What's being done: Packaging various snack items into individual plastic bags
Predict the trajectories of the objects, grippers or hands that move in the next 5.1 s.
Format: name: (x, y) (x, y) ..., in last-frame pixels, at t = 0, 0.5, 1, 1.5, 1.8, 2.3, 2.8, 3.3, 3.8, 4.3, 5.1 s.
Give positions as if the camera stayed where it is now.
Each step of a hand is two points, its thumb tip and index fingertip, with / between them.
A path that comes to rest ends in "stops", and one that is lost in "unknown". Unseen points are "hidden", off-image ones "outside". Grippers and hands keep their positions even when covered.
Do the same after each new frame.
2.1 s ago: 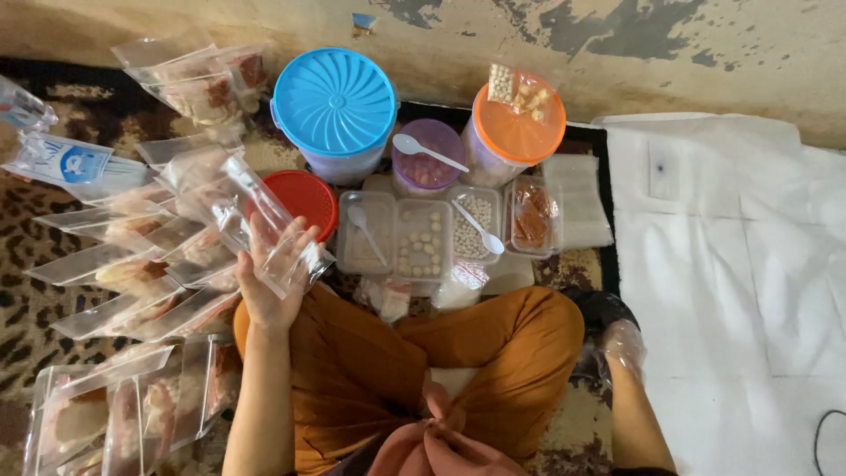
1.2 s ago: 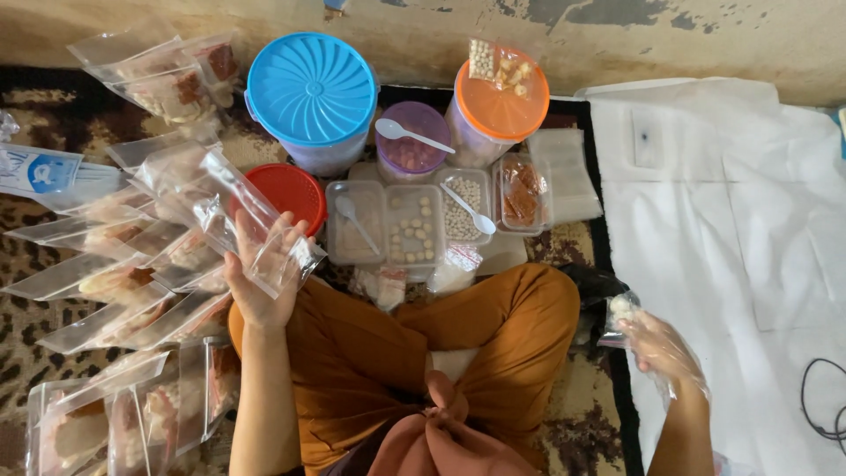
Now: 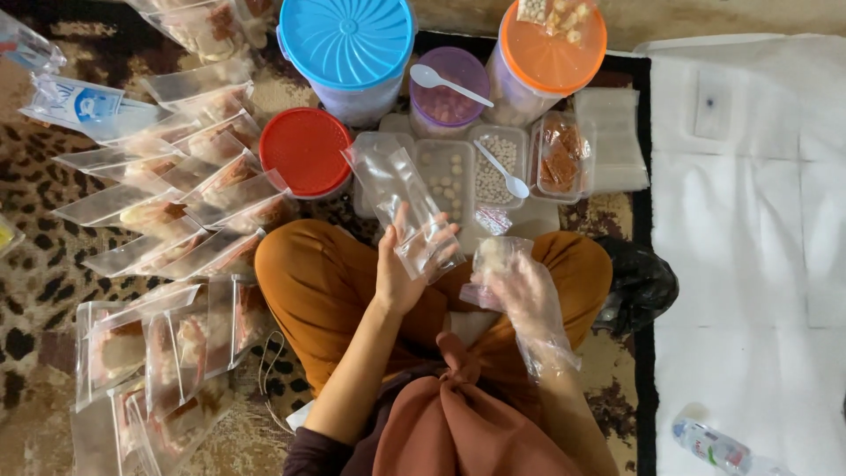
clear zip bag: (400, 208) (396, 213) (385, 215) (407, 222) (421, 227) (415, 238) (430, 223) (411, 208) (402, 202) (343, 184) (355, 186)
small packet of white snacks: (494, 264) (450, 294) (420, 251) (400, 201) (412, 207) (402, 199) (406, 187) (385, 162) (376, 154) (311, 142) (321, 141)
clear rectangular container lid: (447, 178) (447, 178) (447, 178) (447, 178) (447, 178) (447, 178) (447, 178) (447, 178) (447, 178) (447, 178) (451, 73)
left hand: (388, 227)/(402, 202) (383, 234)/(423, 209) (386, 233)/(398, 211) (409, 250)/(451, 230) (421, 256)/(433, 215) (348, 193)/(380, 161) (360, 164)/(385, 158) (361, 146)/(385, 136) (351, 141)/(370, 127) (259, 138)/(308, 114) (263, 138)/(321, 116)
right hand: (481, 272)/(491, 270) (459, 305)/(451, 284) (438, 314)/(421, 293) (448, 292)/(452, 272) (443, 290)/(448, 279) (454, 314)/(421, 276) (440, 258)/(403, 238) (400, 203)/(404, 149) (387, 199)/(374, 168) (468, 215)/(464, 204) (444, 149)/(453, 147)

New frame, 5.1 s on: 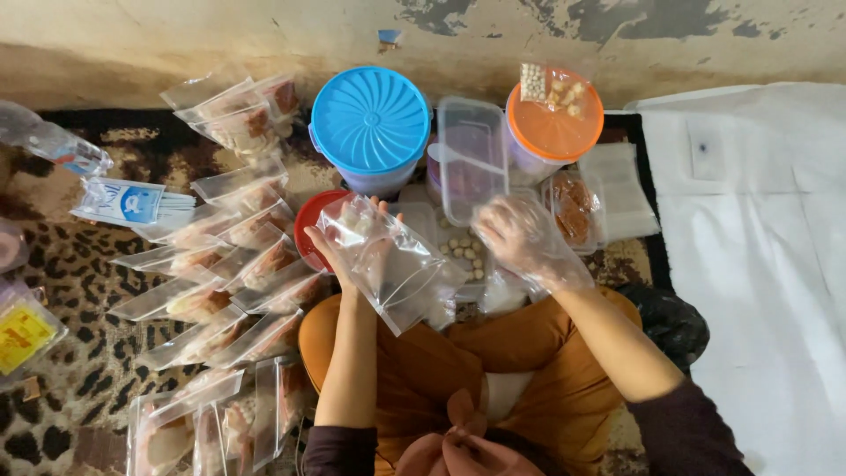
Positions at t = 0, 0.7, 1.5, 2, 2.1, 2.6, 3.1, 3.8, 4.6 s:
clear rectangular container lid: (472, 159) (373, 125) stops
white plastic spoon: hidden hidden (507, 214) (481, 242) (464, 268) (470, 222) (462, 251) (474, 251) hidden
right hand: (469, 224)/(479, 222) (466, 180)/(463, 172) (512, 227)/(519, 226) (491, 268)/(484, 257) (483, 271)/(473, 262) (513, 206)/(505, 188) (467, 246)/(464, 261) (493, 250)/(492, 253) (482, 268)/(484, 259)

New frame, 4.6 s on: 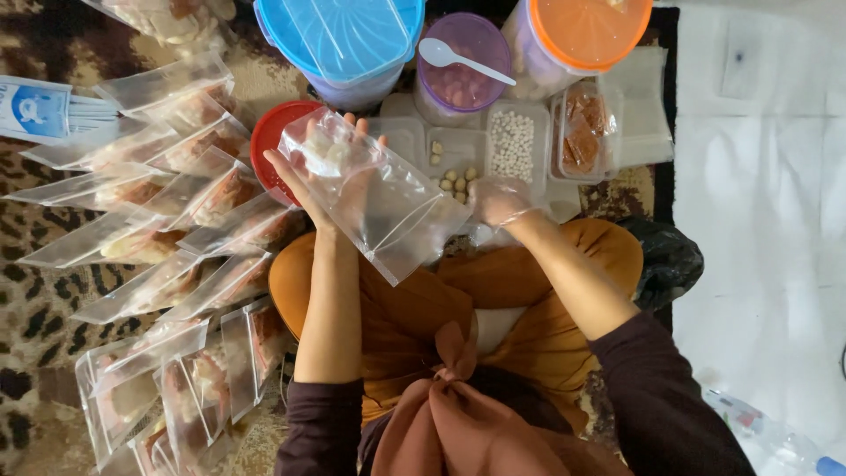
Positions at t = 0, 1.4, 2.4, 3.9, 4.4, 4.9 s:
white plastic spoon: hidden hidden hidden (476, 159) (480, 157) (461, 205)
right hand: (475, 204)/(478, 194) (493, 171)/(490, 174) (477, 205)/(477, 212) (489, 163)/(478, 164) (503, 181)/(494, 186) (491, 226)/(481, 230)

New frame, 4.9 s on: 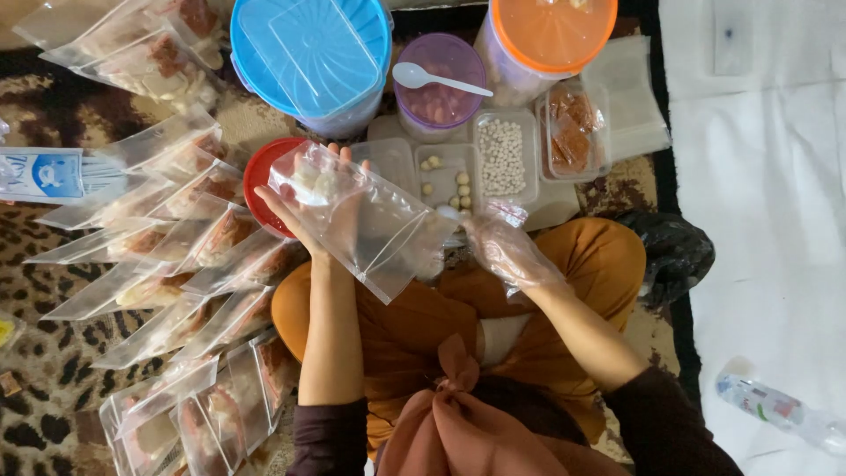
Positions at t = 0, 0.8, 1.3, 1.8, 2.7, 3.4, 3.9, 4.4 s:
clear zip bag: (357, 218) (355, 218) (354, 218) (355, 219) (360, 216) (414, 230) (404, 224) (345, 234)
small packet of white snacks: (313, 177) (313, 178) (312, 177) (313, 178) (314, 182) (380, 215) (367, 204) (289, 189)
white plastic spoon: (455, 216) (463, 166) (471, 204) (472, 218) (477, 222) (455, 274) (504, 259) (433, 151)
spoonful of round beige snacks: hidden hidden hidden hidden (456, 220) (408, 222) (395, 213) hidden
left hand: (256, 193)/(306, 148) (255, 189)/(308, 146) (256, 192)/(308, 147) (257, 191)/(306, 148) (261, 188)/(300, 153) (340, 208)/(378, 195) (323, 197)/(366, 181) (230, 197)/(276, 158)
right hand: (487, 232)/(478, 238) (466, 200)/(459, 204) (492, 222)/(486, 225) (486, 230)/(481, 232) (501, 225)/(493, 221) (498, 276)/(490, 266) (540, 257)/(536, 249) (433, 179)/(434, 157)

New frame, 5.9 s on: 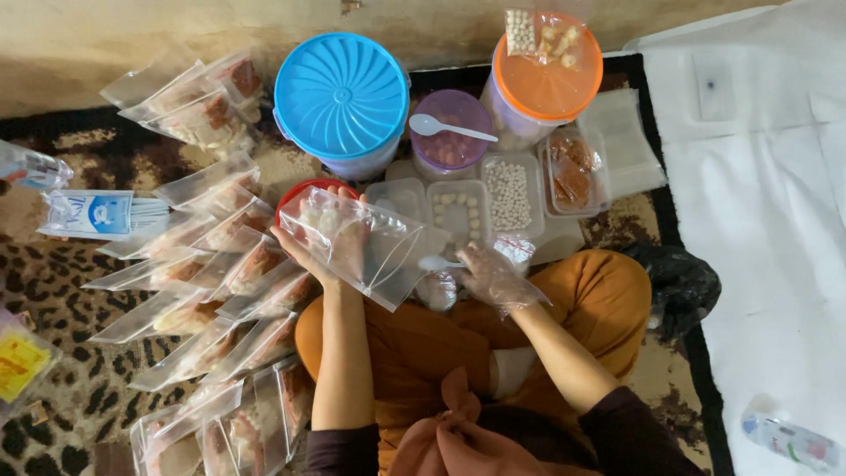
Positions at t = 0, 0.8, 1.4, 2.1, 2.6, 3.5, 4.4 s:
clear zip bag: (360, 245) (376, 249) (411, 278) (425, 283) (427, 284) (417, 285) (404, 259)
small packet of white snacks: (321, 216) (335, 219) (370, 237) (391, 237) (395, 236) (378, 234) (365, 216)
white plastic spoon: (446, 264) (462, 223) stops
small seasoning sachet: (439, 291) (448, 283) (429, 289) (410, 265) (407, 253) hidden hidden
left hand: (274, 229)/(308, 193) (290, 223)/(322, 193) (335, 231)/(361, 215) (365, 228)/(395, 216) (371, 231)/(404, 220) (341, 231)/(369, 218) (314, 216)/(354, 198)
right hand: (447, 274)/(453, 259) (474, 278)/(466, 269) (446, 320)/(431, 312) (413, 288)/(409, 278) (392, 259)/(384, 239) (468, 360)/(446, 355) (394, 131)/(391, 126)

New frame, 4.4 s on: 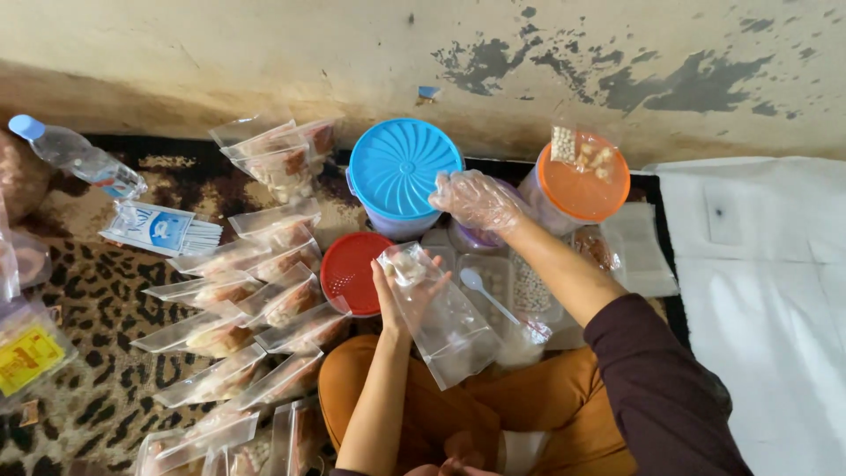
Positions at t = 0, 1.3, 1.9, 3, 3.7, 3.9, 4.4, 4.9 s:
round blue lid: (406, 168) (563, 140) (579, 159) stops
right hand: (447, 201)/(445, 196) (552, 187)/(562, 196) (518, 197)/(520, 184) (389, 198)/(377, 179) (421, 166)/(417, 167) (425, 171)/(425, 179) (382, 191)/(378, 193) (430, 194)/(435, 179)

